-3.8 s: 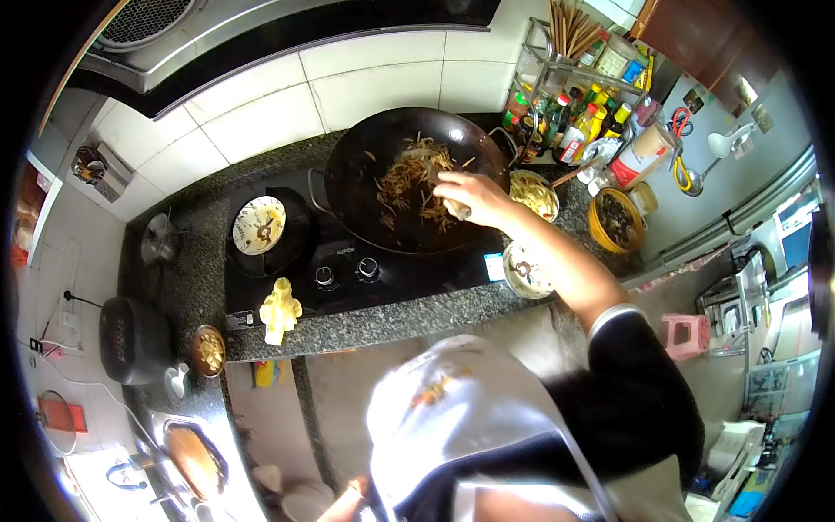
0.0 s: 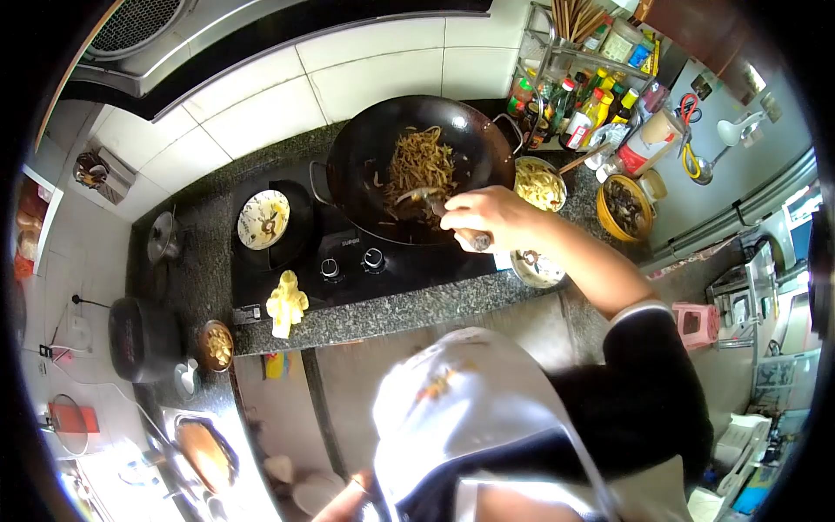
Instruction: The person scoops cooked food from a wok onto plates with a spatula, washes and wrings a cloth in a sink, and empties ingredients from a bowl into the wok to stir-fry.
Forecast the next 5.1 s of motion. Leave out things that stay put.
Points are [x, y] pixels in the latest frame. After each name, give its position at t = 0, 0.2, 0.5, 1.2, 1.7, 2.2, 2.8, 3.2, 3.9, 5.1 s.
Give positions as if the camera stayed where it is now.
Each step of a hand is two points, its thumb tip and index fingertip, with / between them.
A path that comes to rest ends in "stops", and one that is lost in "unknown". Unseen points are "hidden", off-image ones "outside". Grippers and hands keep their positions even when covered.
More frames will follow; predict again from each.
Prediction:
metal spatula with wooden handle: [444, 211] [457, 189] [484, 220] [471, 239] [482, 253] [465, 157] [415, 180] [439, 226] [498, 147] [479, 140]
white bowl with leaf pattern: [262, 219] [262, 219] [262, 219] [262, 219] [264, 219] [244, 255] [289, 331] [315, 311] [331, 321] [381, 179]
right hand: [464, 235]/[452, 225] [469, 218]/[464, 203] [502, 258]/[503, 239] [496, 291]/[489, 268] [512, 313]/[504, 295] [479, 181]/[478, 174] [434, 207]/[423, 196] [464, 257]/[454, 243] [501, 123]/[507, 128] [534, 152]/[523, 146]

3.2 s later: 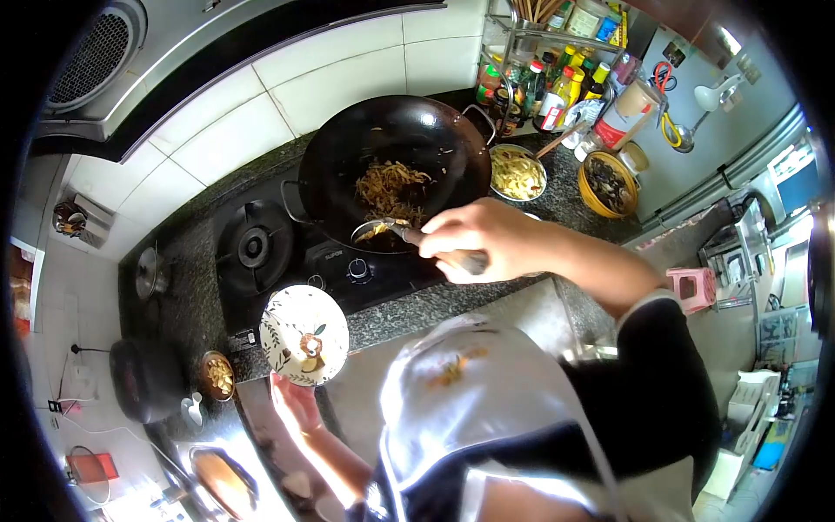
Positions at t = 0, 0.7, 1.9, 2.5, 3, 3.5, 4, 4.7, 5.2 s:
metal spatula with wooden handle: [415, 238] [469, 142] [447, 138] [453, 171] [496, 151] [373, 173] [454, 209] [460, 151] [459, 156]
white bowl with leaf pattern: [304, 335] [323, 343] [352, 192] [372, 168] [305, 245] [323, 336] [401, 303] [404, 284] [404, 281]
left hand: [286, 376]/[280, 355] [299, 381]/[292, 360] [328, 215]/[326, 201] [347, 206]/[341, 188] [288, 292]/[273, 275] [320, 377]/[304, 360] [392, 338]/[379, 327] [400, 311]/[386, 305] [397, 310]/[387, 301]
right hand: [444, 266]/[432, 253] [469, 117]/[476, 121] [507, 144]/[495, 139] [500, 234]/[502, 211] [511, 132]/[510, 138] [394, 197]/[387, 183] [503, 224]/[487, 230] [505, 178]/[493, 161] [501, 178]/[488, 162]

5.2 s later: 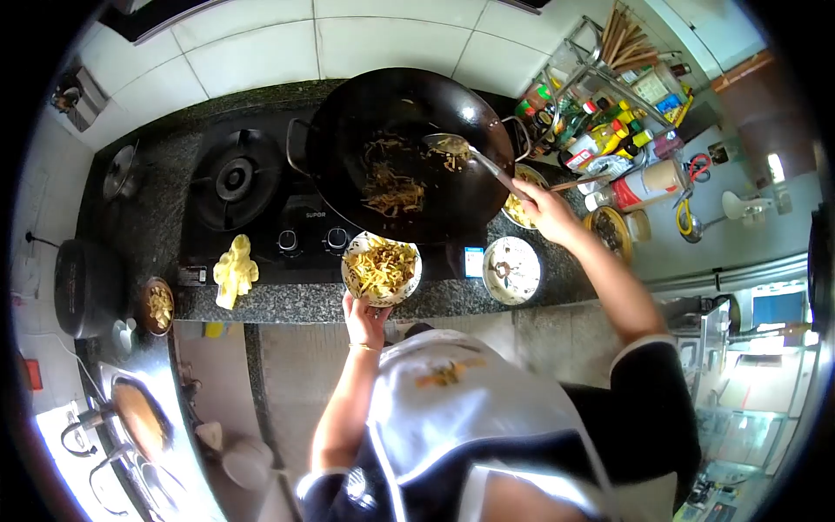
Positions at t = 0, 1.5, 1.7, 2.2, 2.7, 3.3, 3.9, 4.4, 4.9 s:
metal spatula with wooden handle: [488, 164] [472, 166] [481, 189] [431, 159] [418, 159] [460, 182] [424, 138] [444, 174] [431, 187]
left hand: [366, 297]/[358, 283] [348, 312]/[358, 309] [341, 319]/[351, 314] [339, 318]/[348, 314] [342, 321]/[347, 312] [341, 321]/[351, 314] [329, 337]/[336, 331] [342, 327]/[348, 322] [346, 332]/[352, 325]
right hand: [522, 203]/[514, 181] [496, 195]/[487, 173] [513, 227]/[505, 204] [442, 187]/[442, 170] [429, 189]/[430, 181] [494, 205]/[481, 175] [413, 160]/[413, 148] [443, 189]/[434, 183] [443, 211]/[434, 203]

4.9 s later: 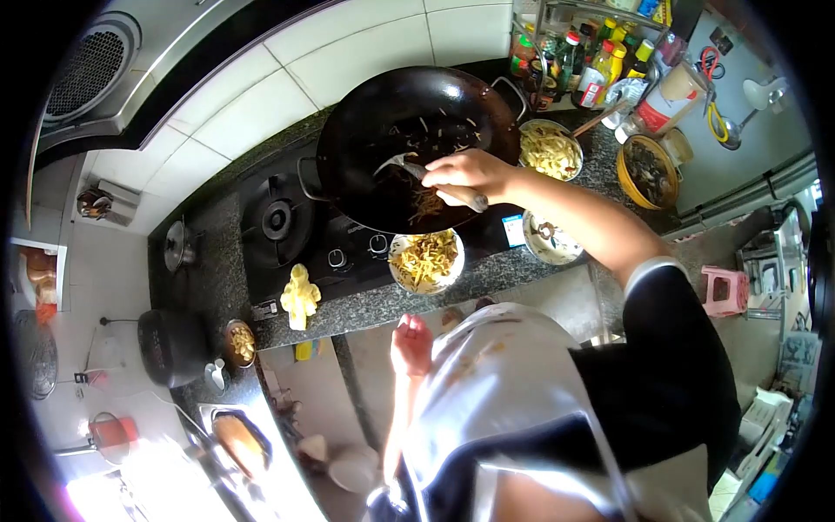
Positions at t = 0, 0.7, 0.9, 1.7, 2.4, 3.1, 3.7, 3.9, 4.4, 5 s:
metal spatula with wooden handle: [425, 176] [443, 179] [428, 131] [456, 185] [428, 140] [462, 175] [470, 198] [449, 202] [434, 207] [497, 119]
left hand: [401, 326]/[404, 318] [407, 331]/[410, 322] [414, 328]/[417, 320] [405, 321]/[408, 314] [398, 315]/[403, 309] [393, 312]/[399, 305] [399, 302]/[408, 296] [398, 296]/[408, 289] [392, 302]/[404, 294] [406, 287]/[413, 278]
right hand: [443, 195]/[434, 190] [450, 189]/[446, 187] [441, 154]/[435, 150] [466, 198]/[460, 192] [449, 167]/[435, 157] [478, 195]/[467, 185] [485, 225]/[474, 212] [470, 224]/[460, 209] [444, 220]/[441, 212] [477, 87]/[505, 102]

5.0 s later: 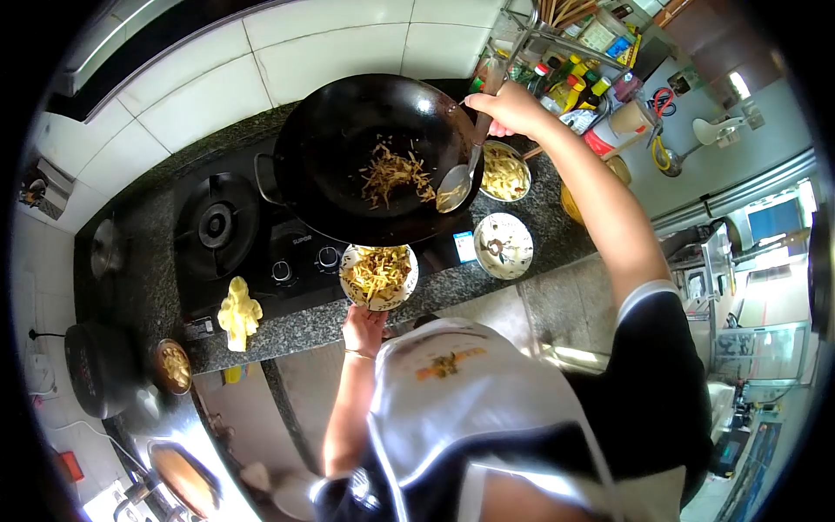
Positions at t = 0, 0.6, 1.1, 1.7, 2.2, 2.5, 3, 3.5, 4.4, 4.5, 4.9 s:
metal spatula with wooden handle: [479, 137] [483, 122] [435, 147] [388, 156] [383, 154] [383, 146] [414, 146] [472, 157] [398, 135] [389, 130] [375, 196]
white bowl with leaf pattern: [378, 274] [380, 272] [369, 283] [305, 319] [271, 295] [282, 253] [317, 170] [348, 173] [282, 329] [285, 325] [305, 307]
left hand: [359, 303]/[366, 294] [357, 301]/[365, 292] [346, 311]/[344, 306] [279, 364]/[280, 342] [262, 349]/[250, 321] [252, 306]/[247, 283] [279, 207]/[281, 200] [312, 212]/[311, 200] [264, 382]/[258, 356] [266, 375]/[262, 351] [290, 351]/[274, 334]
right hand: [467, 103]/[488, 121] [482, 94]/[493, 110] [450, 126]/[451, 133] [418, 137]/[412, 147] [413, 140]/[407, 149] [419, 134]/[411, 143] [450, 176]/[448, 155] [518, 209]/[523, 185] [416, 121]/[416, 129] [402, 120]/[405, 123] [396, 229]/[390, 210]

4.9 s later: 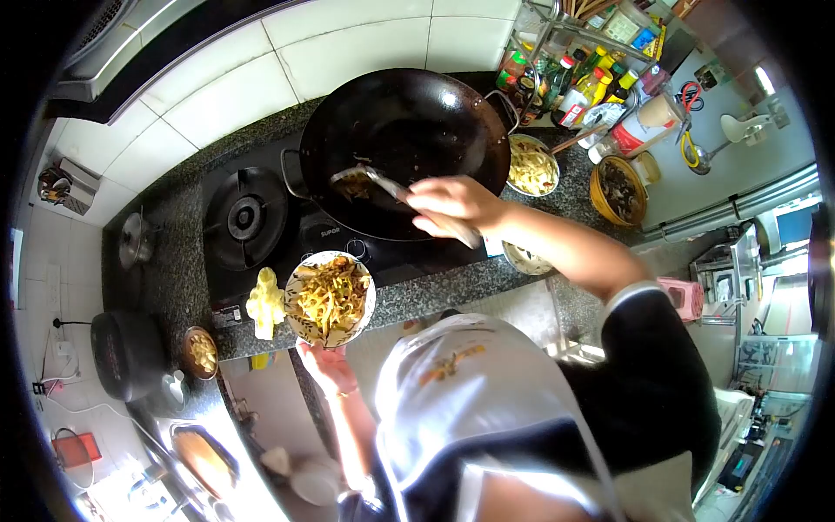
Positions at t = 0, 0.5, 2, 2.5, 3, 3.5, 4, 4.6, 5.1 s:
metal spatula with wooden handle: [398, 192] [402, 134] [443, 170] [439, 200] [455, 216] [446, 246] [490, 284] [448, 179] [500, 231]
white bowl with leaf pattern: [330, 299] [342, 298] [370, 300] [378, 301] [379, 301] [404, 279] [412, 272] [410, 274] [420, 276]
left hand: [314, 341]/[300, 323] [324, 341]/[315, 326] [350, 339]/[340, 326] [357, 337]/[348, 326] [362, 340]/[352, 326] [381, 303]/[373, 299] [385, 298]/[378, 291] [384, 300]/[377, 293] [393, 299]/[387, 294]
right hand: [419, 224]/[413, 206] [409, 164]/[406, 150] [455, 210]/[448, 195] [452, 234]/[445, 225] [472, 247]/[461, 235] [465, 284]/[457, 265] [529, 312]/[522, 294] [457, 203]/[450, 191] [524, 253]/[512, 241]

